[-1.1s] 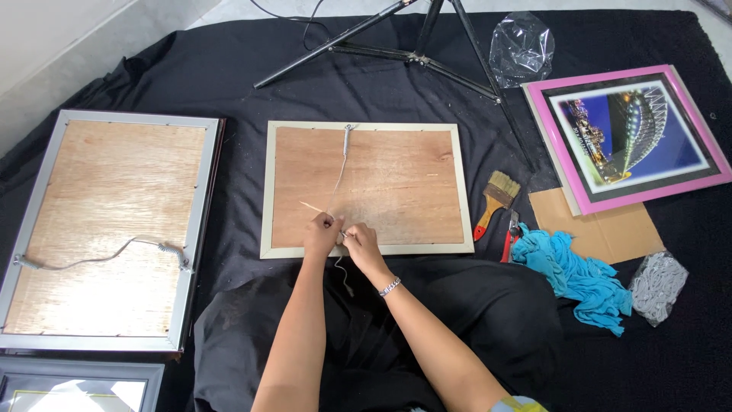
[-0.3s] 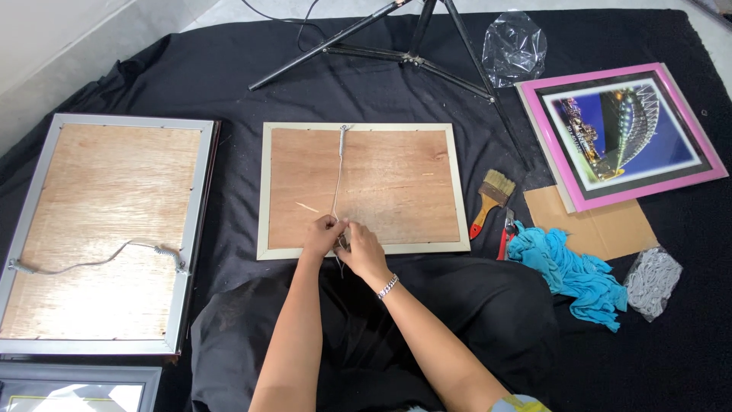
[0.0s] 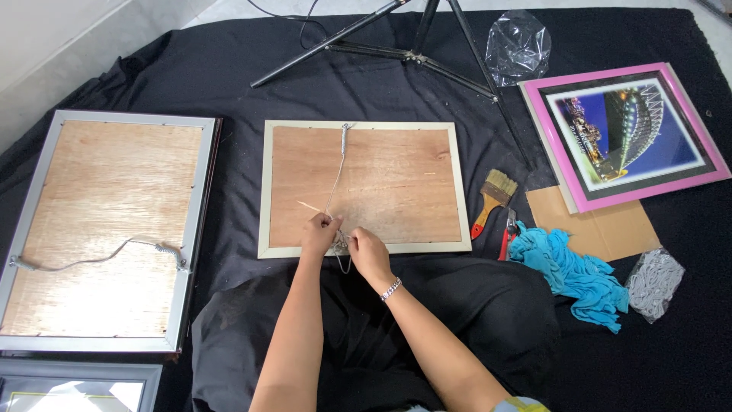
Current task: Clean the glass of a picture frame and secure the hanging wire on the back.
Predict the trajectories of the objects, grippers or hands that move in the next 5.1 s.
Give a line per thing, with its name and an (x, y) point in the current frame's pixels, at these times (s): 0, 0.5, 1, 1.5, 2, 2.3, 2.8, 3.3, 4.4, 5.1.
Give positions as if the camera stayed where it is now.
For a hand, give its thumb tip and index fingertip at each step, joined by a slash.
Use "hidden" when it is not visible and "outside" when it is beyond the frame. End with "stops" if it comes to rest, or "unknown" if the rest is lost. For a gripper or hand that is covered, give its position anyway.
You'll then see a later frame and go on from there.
grey hanging wire: (337, 232) (334, 231) (338, 221) (336, 224) (337, 227) (338, 227) (335, 217) stops
right hand: (351, 242)/(352, 244) (353, 217)/(350, 233) (343, 239)/(344, 227) (348, 232)/(348, 232) (357, 211)/(358, 224) (346, 239)/(348, 228) (339, 226)/(339, 227) (355, 209)/(355, 221) (351, 217)/(349, 223) (346, 228)/(346, 222)

